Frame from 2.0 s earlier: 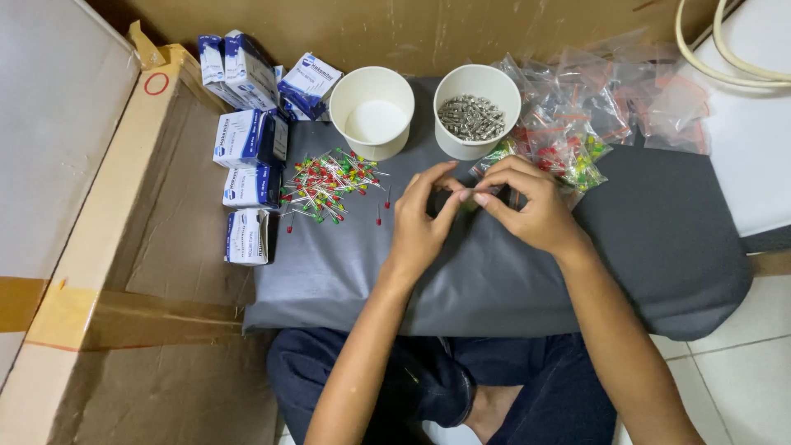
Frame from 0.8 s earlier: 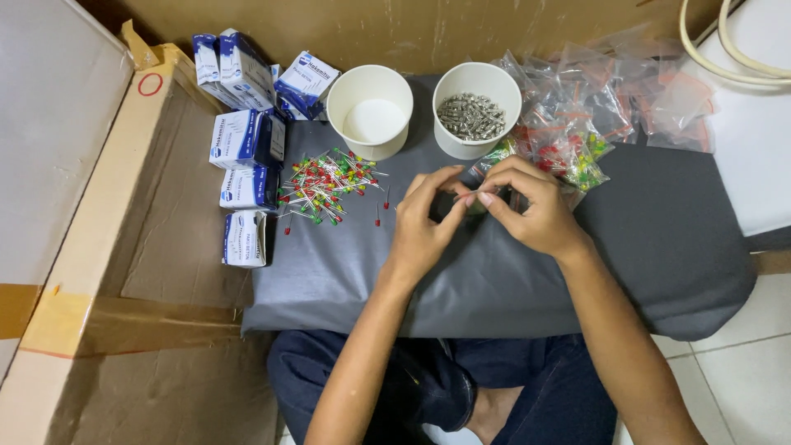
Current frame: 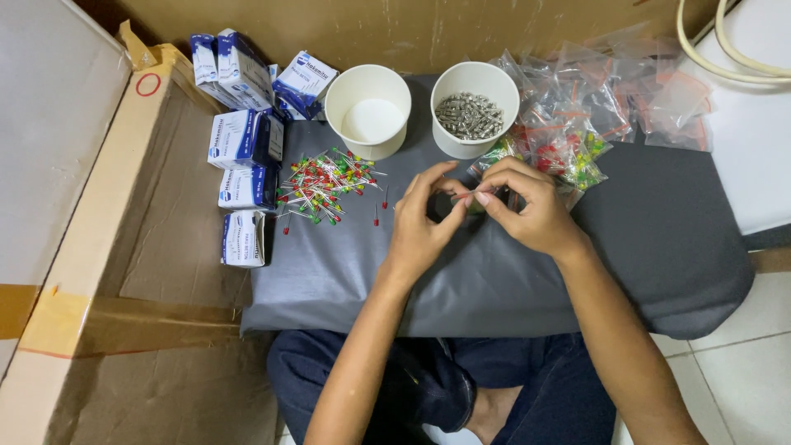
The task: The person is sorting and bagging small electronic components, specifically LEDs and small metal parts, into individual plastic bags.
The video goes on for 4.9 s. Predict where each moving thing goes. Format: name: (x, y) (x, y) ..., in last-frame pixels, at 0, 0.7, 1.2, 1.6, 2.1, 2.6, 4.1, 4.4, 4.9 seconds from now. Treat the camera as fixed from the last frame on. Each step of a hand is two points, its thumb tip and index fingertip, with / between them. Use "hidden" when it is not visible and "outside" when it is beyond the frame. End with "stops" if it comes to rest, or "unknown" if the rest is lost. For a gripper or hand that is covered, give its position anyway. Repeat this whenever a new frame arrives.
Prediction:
small zip bag of green and yellow LEDs: (471, 204) (472, 203) (471, 200) (489, 200) (543, 176) (548, 164) stops
red LED: hidden hidden hidden hidden (450, 185) (450, 185) (450, 185) (450, 185) (419, 186)
left hand: (469, 201)/(456, 163) (466, 201)/(454, 165) (458, 193)/(448, 170) (483, 200)/(464, 165) (527, 187)/(528, 155) (537, 194)/(541, 176) (401, 224)/(410, 209) (388, 223)/(386, 211) (407, 231)/(398, 217)
right hand: (478, 194)/(477, 191) (479, 191)/(478, 190) (486, 190)/(484, 190) (509, 182)/(506, 182) (558, 159)/(563, 144) (553, 184)/(556, 163) (482, 203)/(469, 191) (461, 194)/(452, 184) (443, 205)/(432, 192)

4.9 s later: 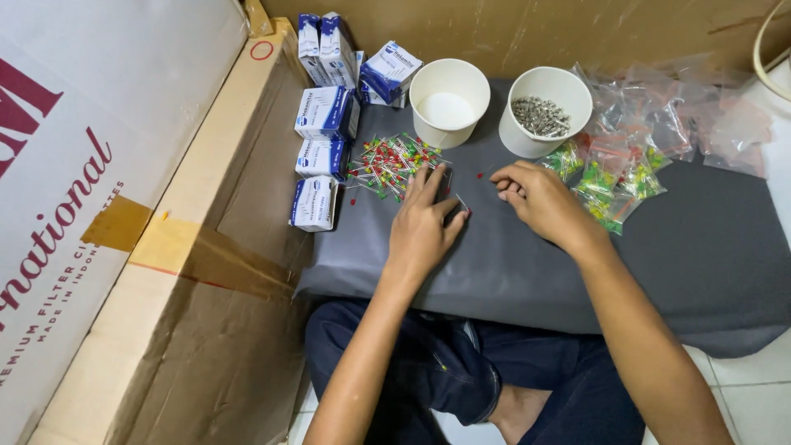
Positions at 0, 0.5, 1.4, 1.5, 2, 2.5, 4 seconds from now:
red LED: (482, 176) (482, 181) (517, 204) (520, 204) (521, 205) (522, 207) (465, 206)
red LED: (467, 210) hidden hidden hidden (498, 204) (515, 208) (461, 206)
left hand: (466, 216)/(459, 202) (463, 207)/(463, 196) (507, 217)/(510, 205) (508, 214)/(508, 193) (494, 214)/(492, 206) (519, 217)/(513, 208) (462, 213)/(460, 206)
right hand: (502, 197)/(493, 184) (490, 184)/(481, 177) (528, 216)/(521, 213) (531, 216)/(525, 210) (533, 213)/(524, 209) (531, 213)/(527, 204) (477, 212)/(474, 209)

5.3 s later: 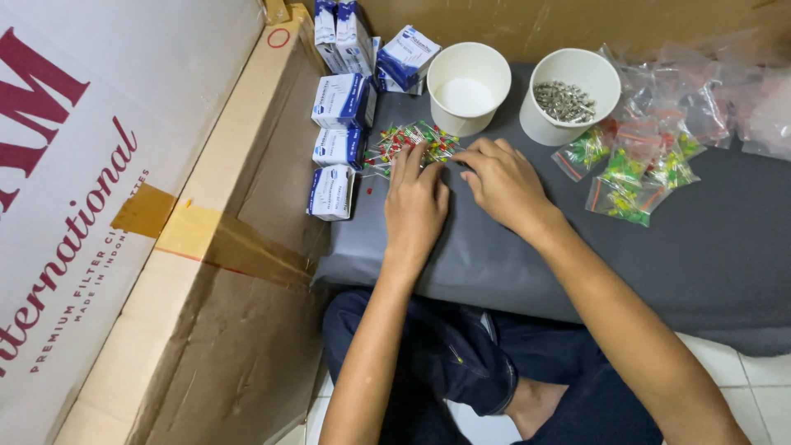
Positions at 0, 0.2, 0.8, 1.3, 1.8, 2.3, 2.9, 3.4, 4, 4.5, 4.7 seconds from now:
red LED: hidden (457, 159) (470, 161) (528, 182) (545, 191) (543, 197) (536, 201) stops
left hand: (439, 182)/(441, 166) (443, 179)/(440, 161) (449, 172)/(449, 166) (500, 203)/(503, 198) (512, 191)/(517, 171) (514, 197)/(516, 185) (519, 204)/(522, 192) (509, 194)/(510, 180) (409, 190)/(409, 174) (411, 178)/(407, 169) (409, 174)/(407, 167)
right hand: (466, 173)/(457, 160) (459, 167)/(453, 153) (478, 162)/(476, 160) (540, 190)/(536, 183) (560, 195)/(557, 185) (553, 203)/(553, 193) (554, 206)/(549, 197) (558, 200)/(548, 192) (441, 185)/(431, 170) (425, 177)/(417, 169) (431, 171)/(421, 166)

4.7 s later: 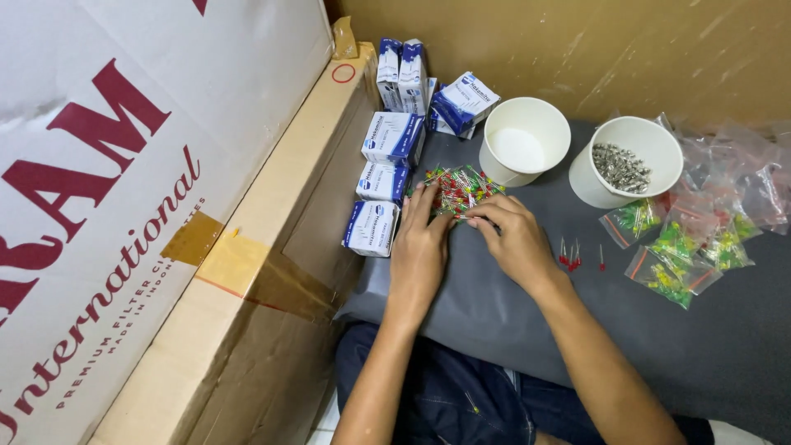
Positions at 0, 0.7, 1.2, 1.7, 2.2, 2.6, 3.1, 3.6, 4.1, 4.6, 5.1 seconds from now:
left hand: (455, 223)/(453, 215) (457, 225)/(460, 222) (473, 234)/(472, 231) (558, 259)/(555, 258) (546, 243)/(538, 239) (563, 247)/(560, 228) (541, 256)/(539, 241) (566, 264)/(571, 254) (582, 274)/(580, 260) (594, 281)/(582, 261) (595, 274)/(586, 258)
right hand: (474, 220)/(465, 214) (486, 215)/(478, 208) (512, 218)/(512, 210) (599, 252)/(605, 236) (612, 262)/(605, 244) (619, 270)/(616, 248) (616, 275)/(610, 262) (603, 269)/(602, 259) (611, 269)/(603, 259) (614, 272)/(604, 261) (625, 271)/(609, 261)

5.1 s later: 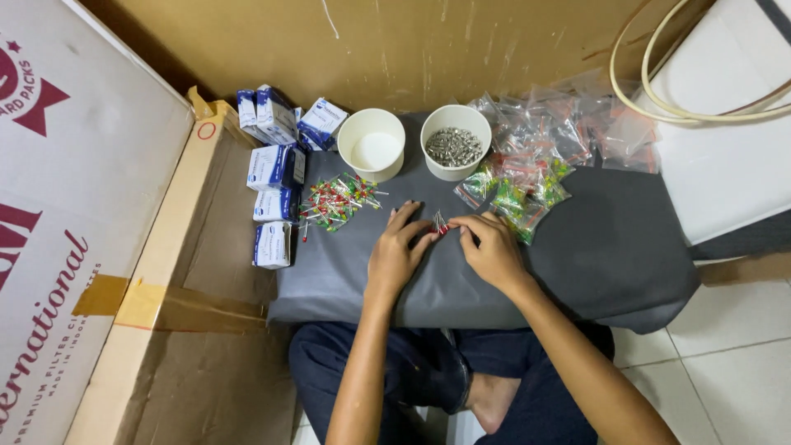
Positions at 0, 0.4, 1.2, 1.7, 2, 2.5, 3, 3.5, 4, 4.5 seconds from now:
left hand: (438, 235)/(432, 225) (419, 227)/(415, 215) (321, 201)/(322, 188) (323, 200)/(325, 193) (323, 198)/(324, 191) (326, 201)/(324, 190) (326, 195)/(320, 184) (376, 219)/(375, 209) (426, 218)/(427, 213) (417, 209)/(418, 215)
right hand: (464, 227)/(451, 222) (460, 231)/(444, 222) (354, 203)/(338, 195) (342, 203)/(337, 196) (344, 205)/(341, 196) (343, 200)/(335, 194) (339, 193)/(329, 185) (401, 219)/(394, 211) (438, 226)/(435, 218) (446, 215)/(440, 212)

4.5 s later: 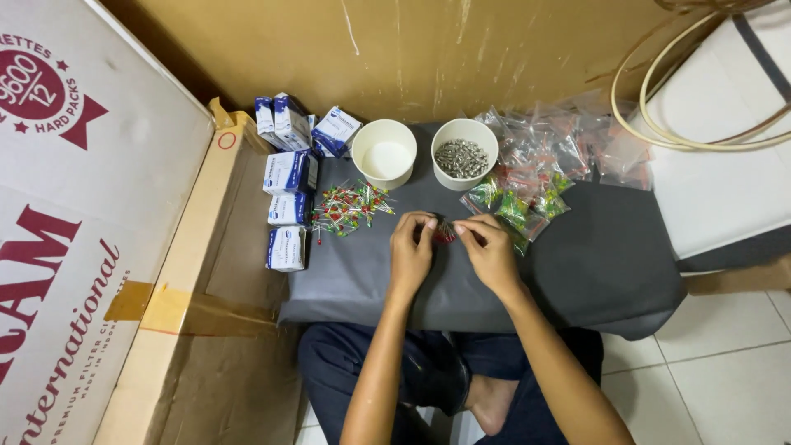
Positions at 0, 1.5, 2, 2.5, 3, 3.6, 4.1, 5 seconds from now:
left hand: (433, 220)/(433, 226) (432, 242)/(432, 238) (440, 246)/(429, 237) (434, 244)/(429, 237) (388, 236)/(384, 231) (332, 222)/(323, 204) (343, 219)/(341, 207) (344, 215)/(344, 210)
right hand: (459, 226)/(454, 223) (462, 241)/(455, 231) (460, 241)/(453, 231) (460, 243)/(452, 233) (451, 239)/(443, 230) (354, 215)/(338, 205) (358, 210)/(352, 205) (359, 208)/(352, 211)

